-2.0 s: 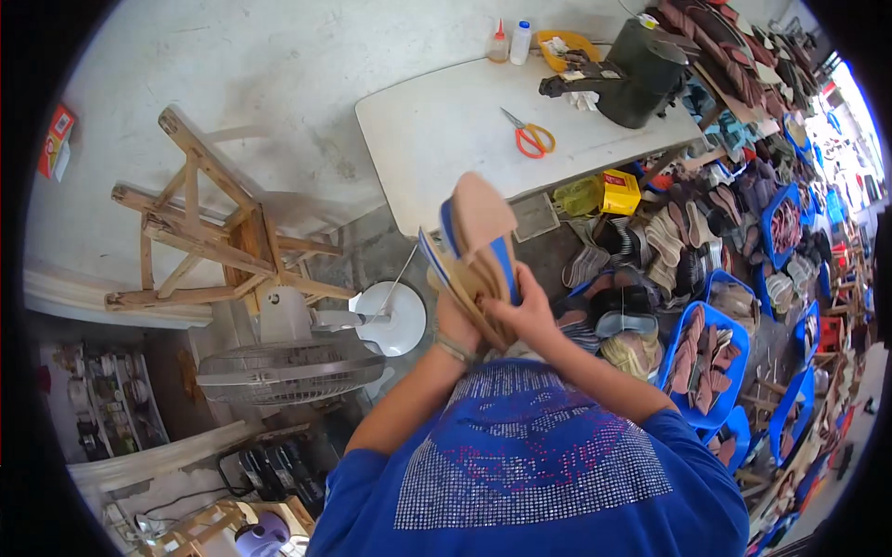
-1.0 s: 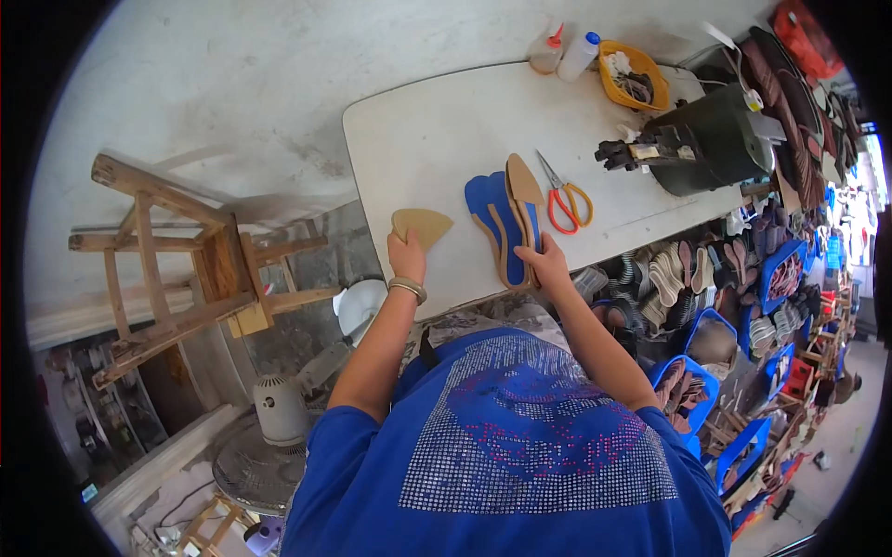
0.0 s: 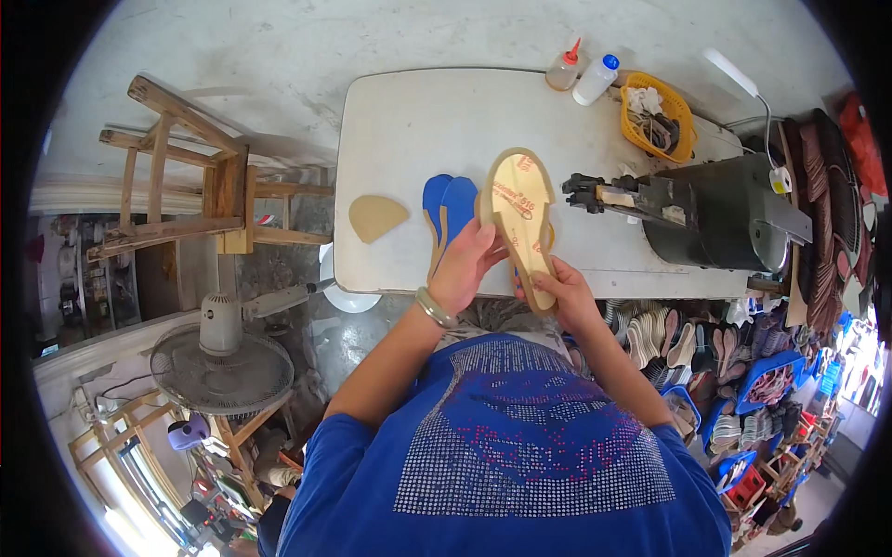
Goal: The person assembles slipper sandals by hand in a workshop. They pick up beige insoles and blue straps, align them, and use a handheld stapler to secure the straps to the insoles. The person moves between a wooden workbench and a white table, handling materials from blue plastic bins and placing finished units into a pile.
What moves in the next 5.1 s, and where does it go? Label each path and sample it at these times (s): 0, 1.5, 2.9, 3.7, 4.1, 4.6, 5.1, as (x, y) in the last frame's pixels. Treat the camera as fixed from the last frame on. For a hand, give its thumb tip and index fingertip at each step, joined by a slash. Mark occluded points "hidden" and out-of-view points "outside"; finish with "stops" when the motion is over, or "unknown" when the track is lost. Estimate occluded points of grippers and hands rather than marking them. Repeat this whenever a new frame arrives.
beige and blue insole with tan toe cover: (523, 227) (468, 245) (548, 226) (568, 236) (566, 245) (568, 247) (577, 242)
beige and blue insole with tan toe cover: (521, 281) (520, 201) stops
left hand: (489, 222)/(508, 213) (444, 232)/(457, 224) (530, 192)/(551, 212) (547, 180)/(581, 208) (551, 199)/(551, 215) (548, 197)/(568, 227) (558, 205)/(568, 214)
right hand: (537, 275)/(525, 259) (661, 283)/(671, 279) (545, 223)/(531, 217) (566, 238)/(549, 230) (559, 242)/(547, 236) (569, 238)/(554, 232) (565, 244)/(564, 236)

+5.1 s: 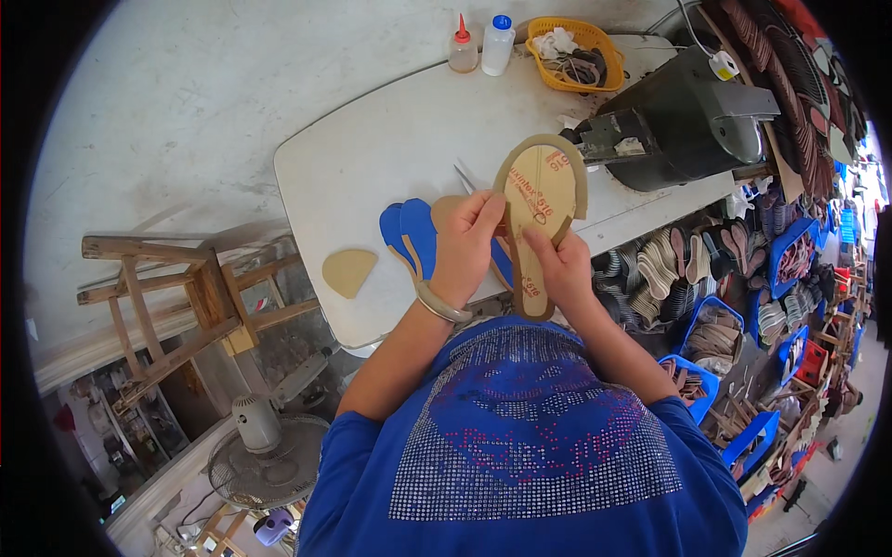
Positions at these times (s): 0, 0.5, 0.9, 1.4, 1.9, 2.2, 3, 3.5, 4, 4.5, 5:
beige and blue insole with tan toe cover: (537, 226) (537, 241) (537, 240) (537, 238) (535, 238) (529, 227) (528, 158) (511, 147) (504, 175) (539, 206) (552, 184)
left hand: (500, 198)/(516, 201) (483, 192)/(533, 197) (501, 205)/(511, 226) (497, 210)/(522, 221) (500, 215)/(530, 217) (515, 213)/(515, 221) (549, 169)/(538, 142) (536, 147)/(528, 130) (531, 154)/(512, 139) (542, 162)/(514, 149) (541, 141)/(510, 144)
right hand: (525, 232)/(523, 223) (534, 239)/(517, 233) (521, 250)/(513, 236) (528, 231)/(513, 229) (531, 232)/(514, 227) (557, 225)/(539, 226) (567, 187)/(555, 208) (554, 166)/(549, 188) (555, 157)/(551, 182) (544, 208)/(534, 218) (566, 186)/(558, 192)

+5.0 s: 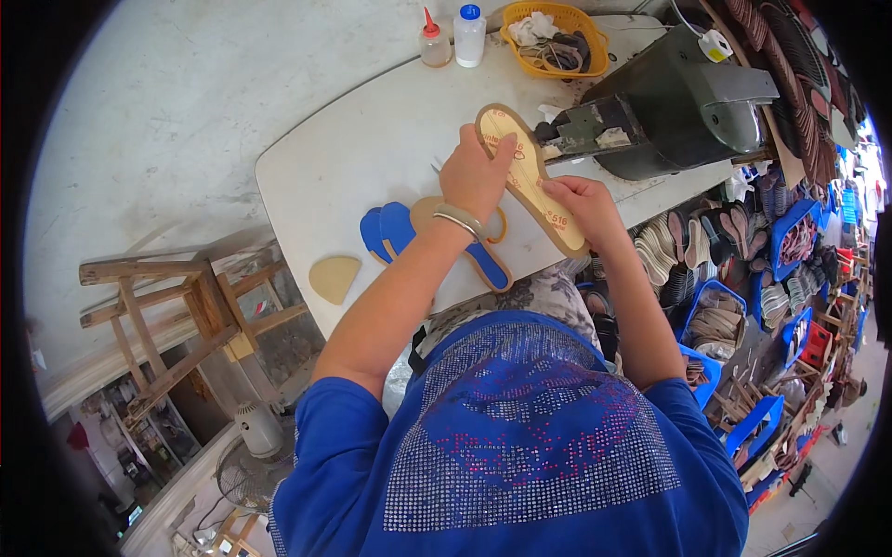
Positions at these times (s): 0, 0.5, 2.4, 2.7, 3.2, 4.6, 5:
beige and blue insole with tan toe cover: (531, 181) (481, 216) (394, 294) (420, 268) (365, 134) stops
beige and blue insole with tan toe cover: (475, 253) (475, 253) (475, 253) (475, 253) (464, 234) (445, 275) (457, 263)
left hand: (515, 138)/(484, 143) (433, 174)/(468, 178) (341, 238)/(360, 238) (363, 210)/(381, 212) (325, 168)/(332, 167) (403, 259)/(453, 247) (418, 248)/(462, 235)
right hand: (545, 184)/(538, 189) (512, 225)/(507, 227) (400, 269)/(388, 247) (424, 238)/(418, 217) (481, 260)/(486, 218) (452, 264)/(439, 251) (460, 250)/(449, 239)

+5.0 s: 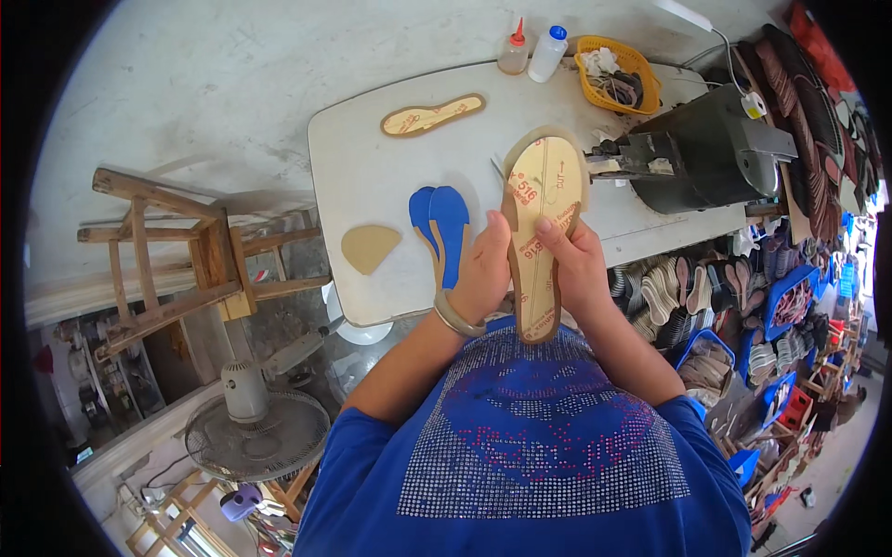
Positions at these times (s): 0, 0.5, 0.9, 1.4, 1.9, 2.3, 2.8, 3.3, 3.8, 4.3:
beige and blue insole with tan toe cover: (541, 231) (527, 217) (530, 228) (529, 214) (547, 218) (544, 219) (545, 223) (557, 227) (557, 175) (567, 156)
left hand: (502, 213)/(539, 212) (507, 207)/(527, 198) (505, 214)/(524, 201) (523, 204)/(537, 200) (526, 190)/(544, 190) (544, 199)/(553, 195) (544, 197)/(550, 192) (554, 197)/(560, 196) (583, 180)/(571, 147) (584, 164)/(580, 137)
right hand: (541, 223)/(527, 214) (541, 225)/(542, 209) (567, 201)/(557, 197) (555, 222)/(558, 204) (588, 192)/(578, 182) (579, 190)/(571, 189) (566, 217)/(567, 200) (574, 199)/(585, 172) (595, 212)/(582, 228) (591, 188)/(574, 205)

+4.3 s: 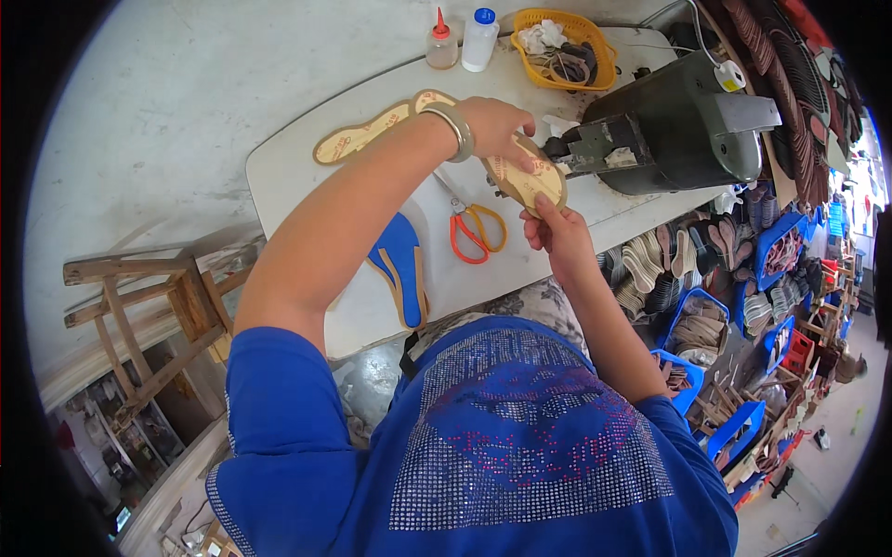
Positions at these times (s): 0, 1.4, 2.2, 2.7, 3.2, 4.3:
beige and blue insole with tan toe cover: (360, 135) (360, 135) (360, 135) (365, 131) (389, 295) (398, 310)
beige and blue insole with tan toe cover: (510, 160) (524, 217) (373, 295) (381, 389) (394, 302) (386, 311)
left hand: (530, 169)/(524, 134) (529, 168)/(498, 147) (363, 283)/(381, 267) (372, 384)/(381, 364) (382, 296)/(395, 277) (387, 311)/(391, 305)
right hand: (541, 195)/(524, 216) (531, 233)/(520, 226) (435, 240)/(437, 228) (387, 128)/(367, 113) (455, 335)/(436, 304) (629, 240)/(626, 249)

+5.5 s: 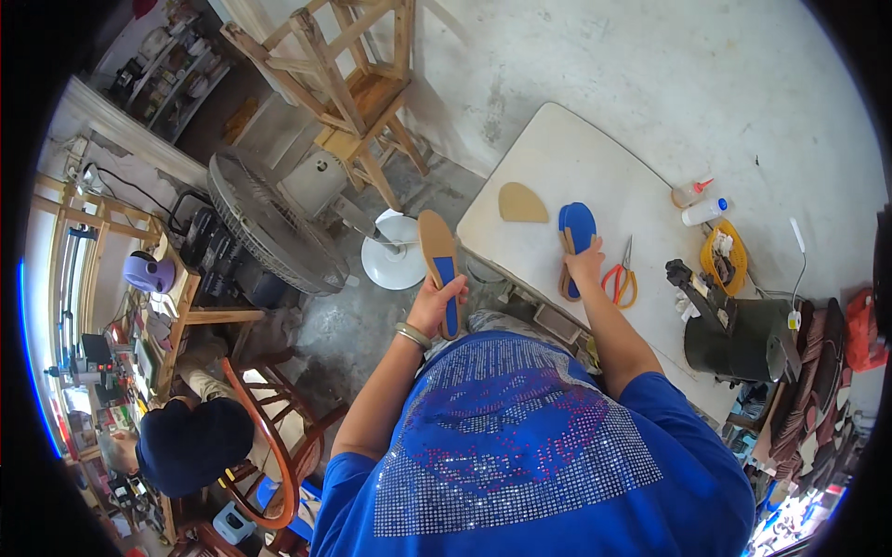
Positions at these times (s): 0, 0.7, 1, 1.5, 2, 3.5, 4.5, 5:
tan fan-shaped toe piece: (521, 203) (531, 196) (526, 189) (414, 265) (288, 359) outside outside outside
pair of blue insoles with tan edging: (576, 244) (389, 262) (336, 375) (365, 445) (264, 507) outside outside outside
beige and blue insole with tan toe cover: (447, 272) (359, 359) (327, 392) (355, 459) (263, 522) outside outside hidden
beige and blue insole with tan toe cover: (440, 270) (385, 212) (335, 373) (364, 446) (274, 505) outside outside hidden
left hand: (462, 279)/(456, 272) (421, 287)/(412, 256) (374, 386)/(340, 367) (394, 447)/(376, 446) (282, 491)/(273, 493) outside outside outside
right hand: (567, 257)/(602, 238) (507, 184)/(507, 173) (522, 194)/(523, 162) (491, 231)/(488, 214) (284, 366)/(276, 360) outside outside outside

